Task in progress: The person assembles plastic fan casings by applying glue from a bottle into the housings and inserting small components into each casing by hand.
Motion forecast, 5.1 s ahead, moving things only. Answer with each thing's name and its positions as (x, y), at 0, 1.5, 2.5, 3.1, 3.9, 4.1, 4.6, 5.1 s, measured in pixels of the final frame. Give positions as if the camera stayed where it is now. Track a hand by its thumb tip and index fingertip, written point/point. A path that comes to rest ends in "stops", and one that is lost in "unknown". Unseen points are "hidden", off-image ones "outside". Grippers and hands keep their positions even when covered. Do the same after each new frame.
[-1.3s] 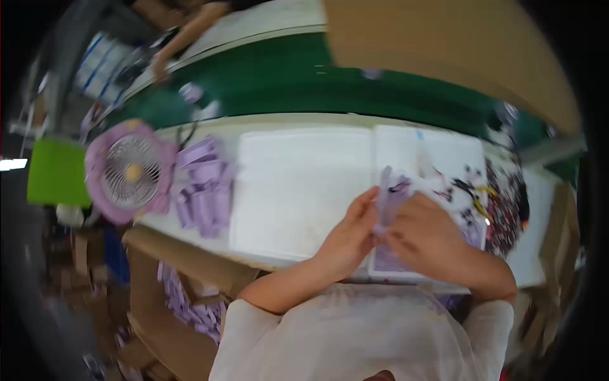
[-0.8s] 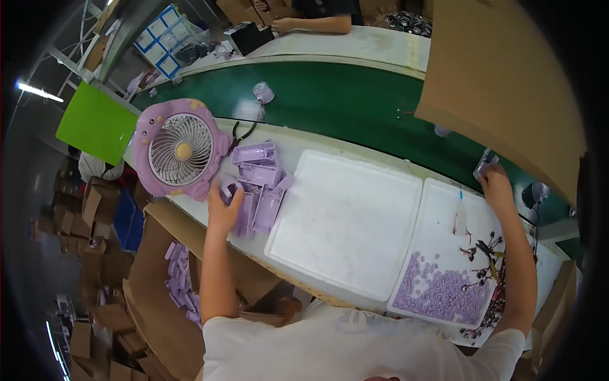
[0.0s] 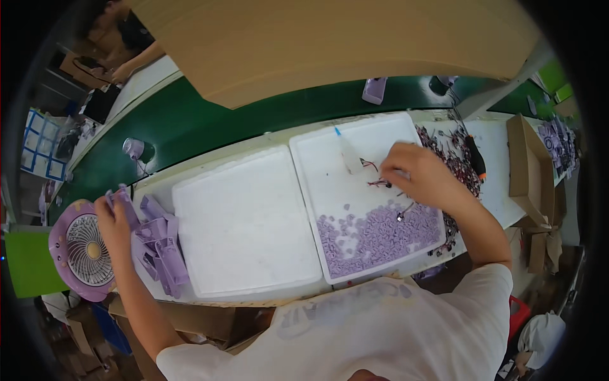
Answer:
purple fan casing: (124, 206) (331, 250) (330, 243) (415, 249) hidden hidden hidden hidden
purple fan casing: hidden hidden hidden (166, 268) (257, 251) (315, 253) (334, 259) (378, 262)
left hand: (115, 199)/(112, 198) (340, 273)/(320, 231) (338, 264)/(315, 224) (302, 266)/(274, 229) (258, 239)/(261, 224) (283, 228)/(321, 222) (319, 264)/(326, 228) (349, 282)/(345, 238)
right hand: (389, 175)/(388, 168) (344, 245)/(344, 236) (347, 235)/(345, 226) (424, 272)/(417, 240) (393, 231)/(391, 227) (369, 216)/(370, 212) (372, 213)/(377, 209) (389, 256)/(382, 246)

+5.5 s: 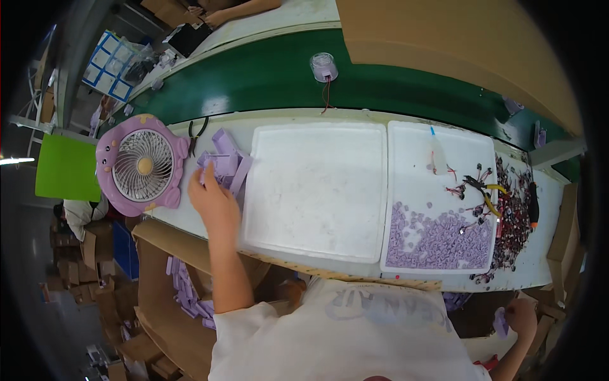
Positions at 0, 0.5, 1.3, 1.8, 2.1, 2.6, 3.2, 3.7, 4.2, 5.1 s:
purple fan casing: hidden (236, 155) (401, 242) (407, 249) (406, 250) (404, 248) (381, 221) (387, 230) (391, 233) (367, 214)
glue bottle with blue tip: (437, 153) (437, 153) (437, 153) (437, 153) (437, 153) (437, 153) (437, 146) (467, 220) (466, 218) (436, 141)
left hand: (223, 185)/(212, 163) (225, 177)/(222, 147) (378, 264)/(379, 210) (384, 278)/(385, 221) (400, 276)/(396, 223) (397, 273)/(398, 223) (384, 228)/(380, 193) (386, 230)/(387, 202) (392, 240)/(389, 201) (336, 241)/(370, 175)
right hand: (506, 318)/(507, 314) (464, 273)/(464, 267) (429, 209)/(433, 206) (427, 209)/(430, 206) (414, 249)/(418, 243) (406, 235)/(415, 227) (445, 169)/(439, 156) (435, 223)/(440, 211) (436, 223)/(432, 211) (421, 196)/(416, 187)

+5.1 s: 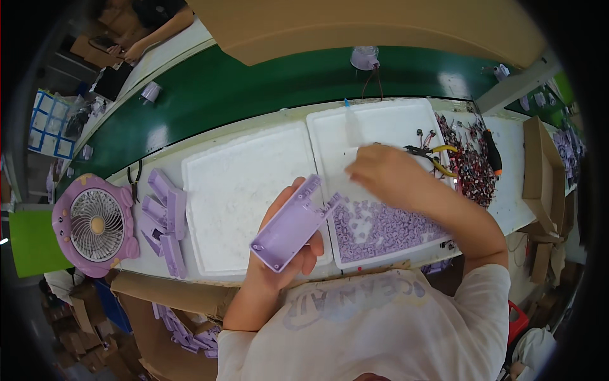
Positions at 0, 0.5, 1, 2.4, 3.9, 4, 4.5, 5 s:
purple fan casing: (293, 225) (305, 227) (314, 230) (307, 205) (305, 220) (308, 219) (329, 214) (332, 217)
glue bottle with blue tip: (353, 125) (353, 125) (353, 125) (354, 125) (377, 112) stops
small wired component: (371, 152) (371, 152) (371, 152) (371, 152) (371, 152) (371, 152) (356, 170) (335, 194)
left hand: (263, 263)/(291, 181) (312, 245)/(321, 199) (314, 248)/(329, 206) (294, 215)/(305, 202) (313, 253)/(288, 204) (310, 253)/(291, 203) (269, 217)/(309, 204) (307, 216)/(320, 193)
right hand: (361, 181)/(354, 174) (354, 204)/(348, 198) (355, 209)/(352, 202) (363, 133)/(352, 124) (380, 125)/(374, 118) (382, 136)/(378, 130) (375, 154)/(376, 148) (348, 202)/(350, 195)

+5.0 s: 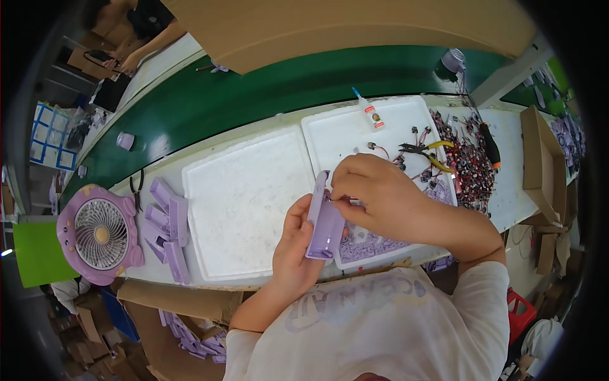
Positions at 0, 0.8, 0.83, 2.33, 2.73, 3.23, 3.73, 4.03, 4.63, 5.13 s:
purple fan casing: (325, 218) (329, 214) (329, 214) (314, 212) (292, 201) (397, 73) (410, 75) stops
purple fan casing: (179, 220) (179, 220) (179, 220) (179, 220) (179, 220) (179, 214) (252, 202) (280, 203) (290, 204) (306, 230)
small wired component: (329, 195) hidden hidden (322, 186) (316, 174) hidden hidden hidden hidden hidden
left hand: (303, 218)/(316, 196) (319, 223)/(318, 195) (319, 223)/(318, 195) (296, 203)/(317, 183) (303, 212)/(308, 182) (186, 228)/(170, 229) (230, 201)/(271, 189) (288, 199)/(306, 192) (302, 216)/(304, 193) (341, 239)/(321, 205)
right hand: (343, 202)/(344, 196) (343, 203)/(343, 195) (342, 203)/(342, 195) (340, 182)/(330, 170) (335, 225)/(334, 216) (404, 84)/(405, 76) (339, 206)/(339, 201) (353, 198)/(353, 194) (348, 188)/(348, 183) (340, 216)/(341, 207)

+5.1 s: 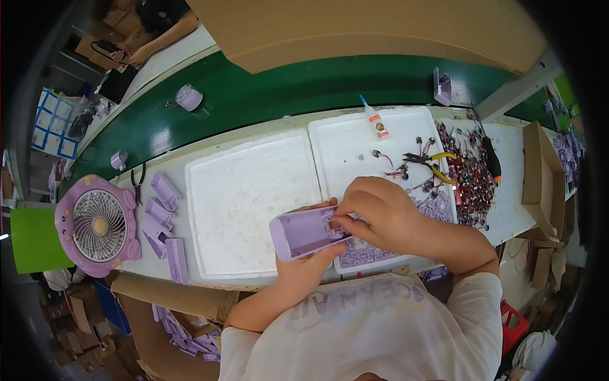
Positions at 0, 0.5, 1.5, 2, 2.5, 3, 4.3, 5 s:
purple fan casing: (309, 233) (318, 208) (306, 214) (301, 213) (302, 233) (321, 232) (330, 238) (328, 235)
glue bottle with blue tip: (376, 120) (376, 120) (395, 207) (397, 195) (375, 125) (362, 122) stops
left hand: (343, 245)/(325, 210) (332, 231)/(315, 200) (300, 226)/(315, 209) (296, 227)/(306, 209) (316, 270)/(289, 216) (313, 240)/(316, 200) (342, 261)/(323, 221) (342, 255)/(321, 217)
right hand: (343, 221)/(345, 213) (349, 213)/(351, 207) (351, 231)/(352, 222) (348, 218)/(352, 214) (382, 126)/(378, 120) (363, 159)/(364, 156) (331, 236)/(338, 228) (329, 234)/(332, 223)

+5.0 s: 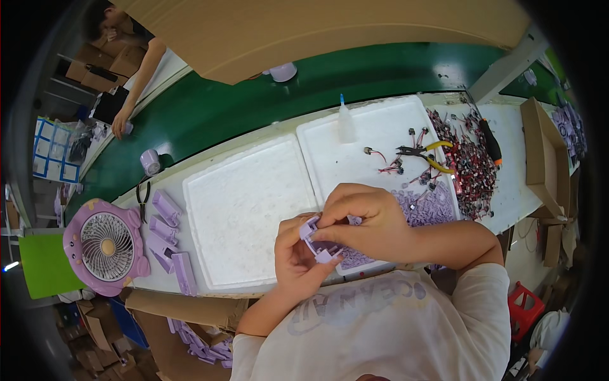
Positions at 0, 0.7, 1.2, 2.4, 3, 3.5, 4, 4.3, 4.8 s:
purple fan casing: (322, 240) (324, 232) (306, 239) (308, 241) (310, 239) (308, 235) (291, 232) (294, 232) (308, 235)
glue bottle with blue tip: (345, 122) (345, 122) (351, 123) (377, 186) (313, 133) stops
small wired component: (371, 151) (371, 151) (371, 151) (371, 151) hidden hidden (326, 213) (327, 214) (306, 215)
left hand: (340, 258)/(313, 223) (336, 256)/(311, 217) (297, 237)/(309, 212) (299, 243)/(313, 212) (295, 234)/(319, 221) (290, 224)/(319, 218) (269, 224)/(298, 213) (273, 224)/(302, 214) (288, 225)/(315, 215)
right hand: (322, 238)/(324, 228) (322, 222)/(323, 212) (362, 129)/(349, 122) (341, 197)/(338, 195) (375, 148)/(376, 143) (356, 148)/(358, 143) (339, 213)/(339, 205) (339, 217)/(341, 207) (322, 218)/(322, 210)

